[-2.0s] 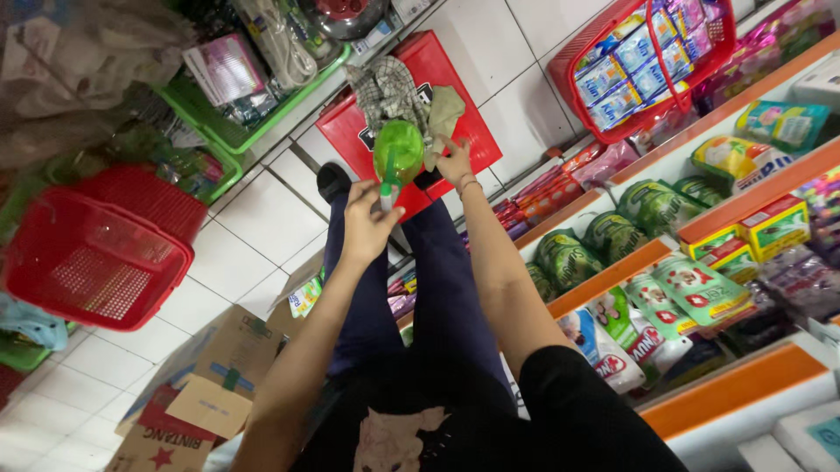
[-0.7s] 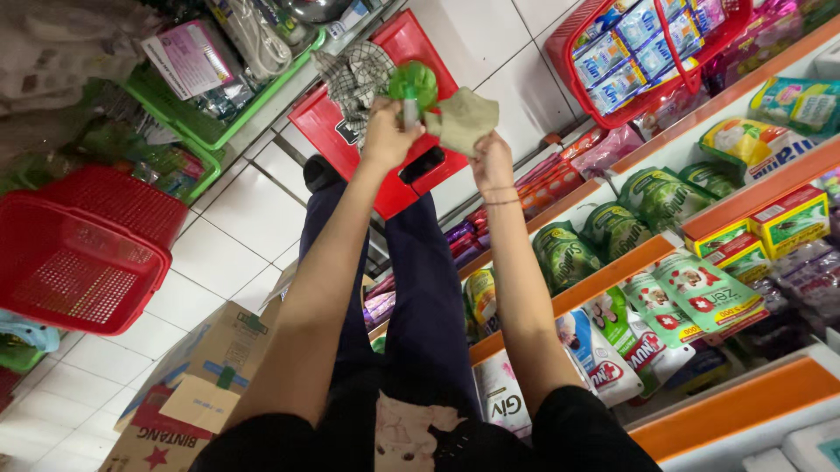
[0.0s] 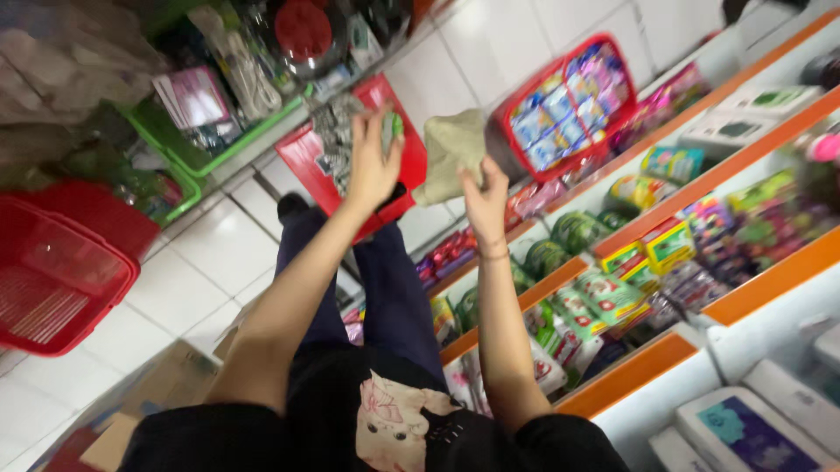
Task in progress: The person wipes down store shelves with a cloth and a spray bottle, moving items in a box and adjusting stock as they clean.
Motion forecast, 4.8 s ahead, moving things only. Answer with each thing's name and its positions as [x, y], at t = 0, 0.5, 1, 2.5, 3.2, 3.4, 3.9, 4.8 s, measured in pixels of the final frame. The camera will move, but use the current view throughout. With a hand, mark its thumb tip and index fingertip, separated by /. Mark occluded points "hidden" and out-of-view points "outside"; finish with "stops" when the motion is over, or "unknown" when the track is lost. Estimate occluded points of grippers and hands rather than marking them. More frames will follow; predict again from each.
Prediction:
olive green cloth: [453, 152] [393, 212] hidden hidden hidden hidden hidden hidden
left hand: [401, 143]/[390, 107] [435, 311]/[397, 196] unknown
right hand: [461, 172]/[461, 155] [405, 277]/[391, 252] unknown

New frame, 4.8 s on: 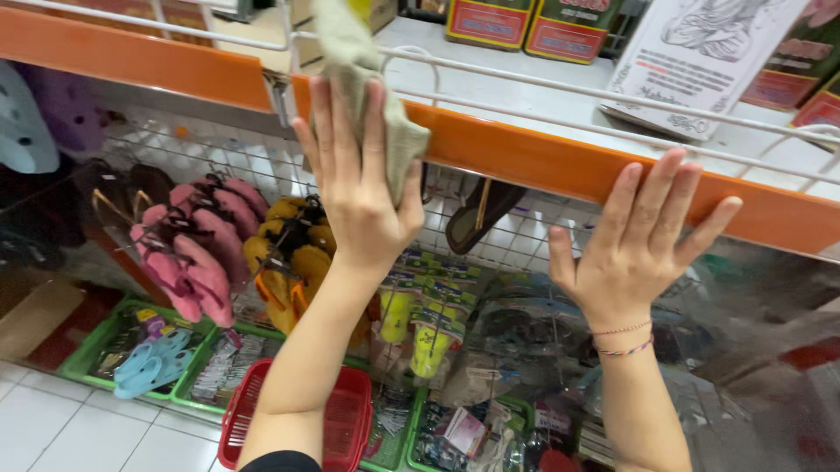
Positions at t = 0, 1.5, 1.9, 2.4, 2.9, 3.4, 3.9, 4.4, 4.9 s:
olive green cloth: [367, 98] outside outside outside outside outside outside outside outside
left hand: [427, 156]/[401, 93] outside outside outside outside outside outside outside outside
right hand: [564, 219]/[638, 162] outside outside outside outside outside outside outside outside

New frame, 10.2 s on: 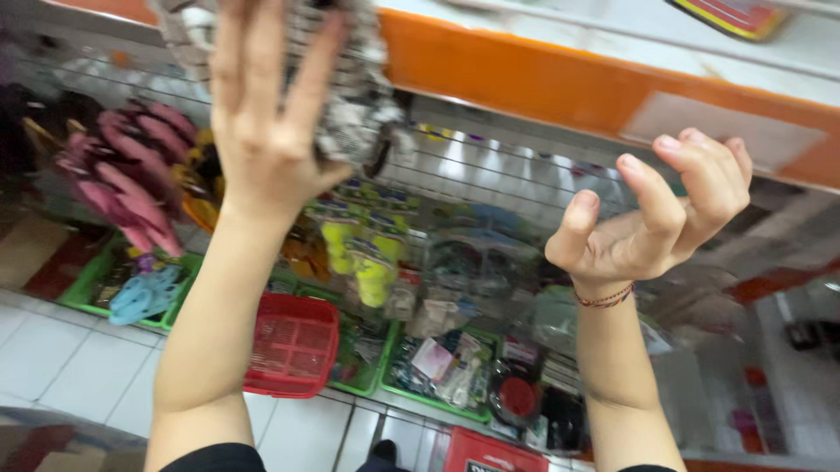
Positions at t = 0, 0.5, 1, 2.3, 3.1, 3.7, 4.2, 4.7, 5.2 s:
black and white checkered cloth: [308, 72] [279, 40] hidden outside outside outside outside outside outside
left hand: [329, 141]/[335, 24] [305, 89]/[321, 38] unknown
right hand: [592, 190]/[627, 163] [373, 146]/[363, 83] [403, 210]/[408, 155] outside outside outside outside outside outside

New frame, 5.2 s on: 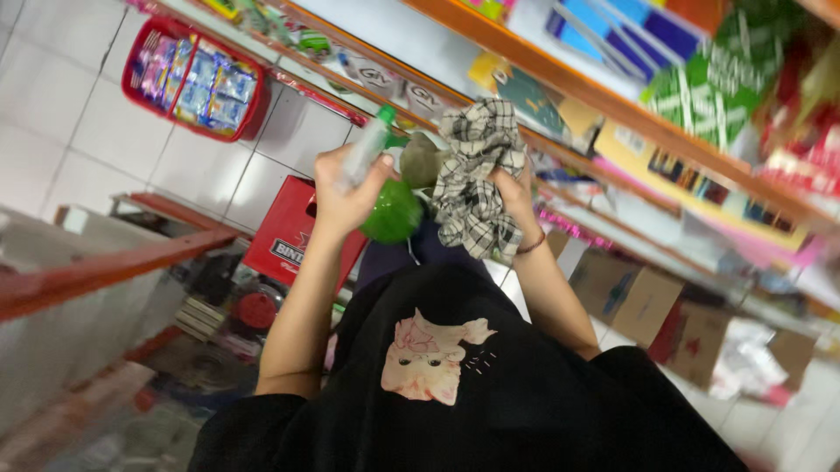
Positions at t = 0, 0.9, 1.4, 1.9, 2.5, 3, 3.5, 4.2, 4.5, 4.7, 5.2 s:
green spray bottle: [388, 201] [524, 305] [649, 380] [691, 395] [773, 388] [760, 380] [750, 381] [716, 372] [718, 374] [725, 381] [710, 399]
olive green cloth: [420, 160] [563, 295] [676, 389] [688, 452] [780, 455] [822, 429] [817, 377] [803, 366] [805, 367] [811, 377] hidden
black and white checkered cloth: [478, 177] [564, 328] [660, 415] outside outside [786, 430] [779, 378] [777, 377] [779, 378] [788, 384] [771, 396]
open cardboard box of toiletries: [738, 357] [738, 357] [738, 357] [738, 357] [738, 357] [738, 357] [738, 357] [724, 354] [723, 354] [724, 356] [703, 369]
left hand: [384, 155]/[382, 161] [561, 293]/[557, 290] [694, 386]/[683, 379] [727, 406]/[717, 397] [785, 401]/[808, 394] [783, 390]/[790, 375] [782, 390]/[776, 357] [699, 351]/[678, 350] [702, 350]/[686, 344] [701, 358]/[687, 357] [666, 387]/[655, 388]
right hand: [491, 171]/[485, 139] [591, 337]/[594, 321] [694, 437]/[695, 425] outside outside [829, 446]/[827, 445] [809, 390]/[827, 375] [807, 378]/[813, 379] [801, 376]/[805, 374] [802, 383]/[807, 383] [786, 387]/[791, 385]

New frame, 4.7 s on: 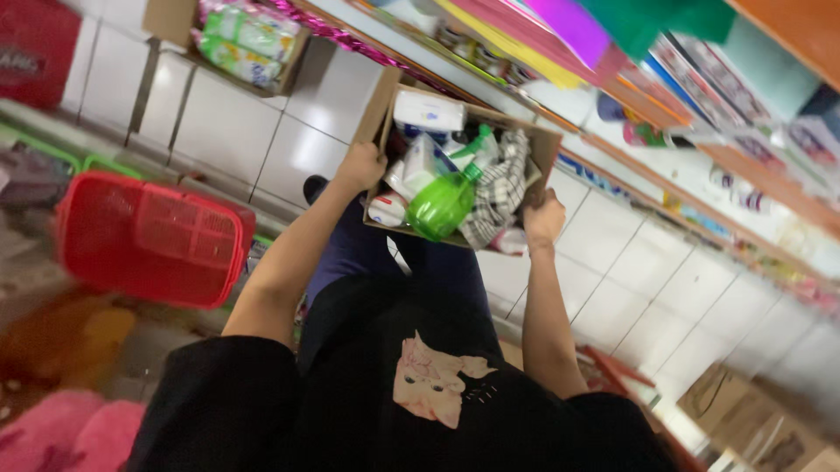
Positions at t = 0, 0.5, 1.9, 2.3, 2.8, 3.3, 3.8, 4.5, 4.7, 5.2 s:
green spray bottle: [444, 201] [384, 209] [267, 201] [261, 164] [259, 136] [166, 115] [79, 102] outside outside outside
black and white checkered cloth: [497, 189] [424, 185] [275, 155] [262, 108] [254, 68] [142, 44] [21, 10] outside outside outside
open cardboard box of toiletries: [457, 170] [413, 169] [319, 147] [310, 120] [297, 91] [242, 79] [184, 66] outside outside outside
left hand: [387, 155]/[376, 159] [293, 181]/[289, 186] [150, 197]/[152, 204] [138, 172]/[142, 180] [115, 141]/[120, 152] [8, 115]/[16, 126] outside outside outside outside
right hand: [532, 193]/[540, 194] [465, 179]/[476, 178] [330, 133]/[342, 127] [315, 79]/[326, 75] [316, 46]/[317, 39] [227, 38]/[225, 30] [122, 13]/outside outside outside outside

